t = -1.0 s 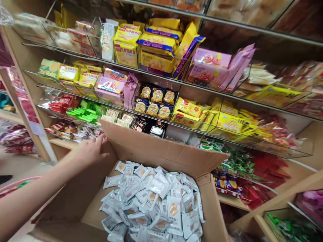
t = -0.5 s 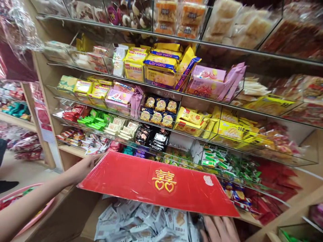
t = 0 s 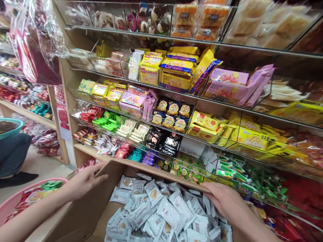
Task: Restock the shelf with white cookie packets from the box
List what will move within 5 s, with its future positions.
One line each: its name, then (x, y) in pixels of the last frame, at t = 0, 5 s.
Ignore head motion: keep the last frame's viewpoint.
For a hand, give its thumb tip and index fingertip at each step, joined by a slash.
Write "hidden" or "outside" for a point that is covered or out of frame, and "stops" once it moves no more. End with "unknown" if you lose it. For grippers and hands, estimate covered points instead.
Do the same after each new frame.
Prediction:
open cardboard box with red flap: (149, 212) (172, 163)
left hand: (111, 174)/(115, 164) (167, 158)/(168, 158)
right hand: (208, 190)/(200, 183) (182, 151)/(182, 150)

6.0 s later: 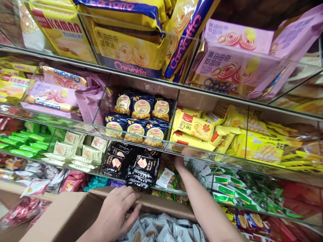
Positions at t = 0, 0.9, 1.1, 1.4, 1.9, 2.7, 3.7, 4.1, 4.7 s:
white cookie packet: (165, 178) (165, 178) (165, 178) (165, 178) (169, 159) hidden hidden hidden hidden
left hand: (138, 204)/(140, 202) (137, 204)/(139, 202) (138, 203)/(139, 202) (138, 204)/(140, 202) (138, 205)/(141, 202) (138, 204)/(141, 201) outside/(165, 239) unknown

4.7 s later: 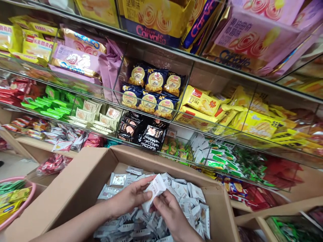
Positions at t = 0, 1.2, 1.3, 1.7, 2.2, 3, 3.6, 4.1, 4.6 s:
white cookie packet: (154, 191) (169, 133) hidden hidden hidden hidden hidden hidden hidden
left hand: (153, 194)/(159, 178) (134, 152)/(136, 152) (134, 152)/(135, 152) (135, 151)/(136, 151) (136, 152)/(136, 152) (135, 152)/(136, 153) (134, 151)/(134, 153) (138, 190)/(151, 179) (151, 190)/(155, 178)
right hand: (157, 197)/(152, 191) (173, 135)/(171, 133) (172, 135)/(171, 130) (172, 134)/(172, 129) (173, 136)/(175, 130) (172, 137)/(174, 133) (163, 162)/(163, 165) (154, 193)/(151, 182) (157, 192)/(158, 190)

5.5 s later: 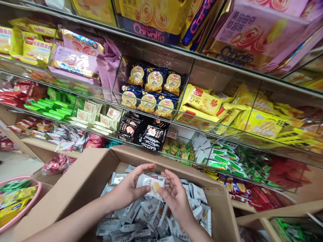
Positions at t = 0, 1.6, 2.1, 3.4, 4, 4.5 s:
white cookie packet: (150, 186) (170, 134) hidden hidden hidden hidden
white cookie packet: hidden hidden hidden (153, 180) (156, 174) (172, 137)
left hand: (151, 188)/(154, 166) (126, 145)/(127, 145) (125, 147)/(128, 148) (154, 183)/(150, 183) (136, 164)/(136, 175) (116, 142)/(115, 146)
right hand: (162, 190)/(163, 176) (171, 137)/(173, 131) (169, 158)/(169, 162) (164, 174)/(162, 180) (169, 172)/(165, 168) (175, 138)/(175, 136)

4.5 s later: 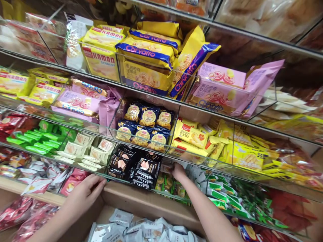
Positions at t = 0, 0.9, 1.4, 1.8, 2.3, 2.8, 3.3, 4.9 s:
white cookie packet: hidden hidden hidden hidden outside outside outside (164, 169)
left hand: (106, 181)/(104, 186) (104, 183)/(103, 189) (105, 186)/(104, 189) (112, 210)/(120, 204) (149, 241)/(146, 225) (138, 233)/(141, 216) (136, 234)/(144, 220) unknown

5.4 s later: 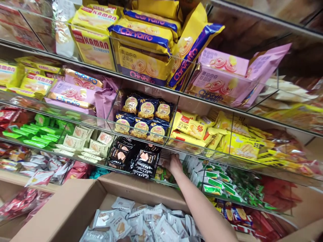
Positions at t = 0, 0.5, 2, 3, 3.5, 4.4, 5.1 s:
white cookie packet: hidden hidden hidden hidden (129, 229) (149, 227) (156, 240)
right hand: (166, 163)/(170, 158) (160, 205)/(162, 209) (173, 169)/(172, 165) (165, 166)/(170, 162) (161, 202)/(162, 203) outside/(157, 241) outside/(157, 229)

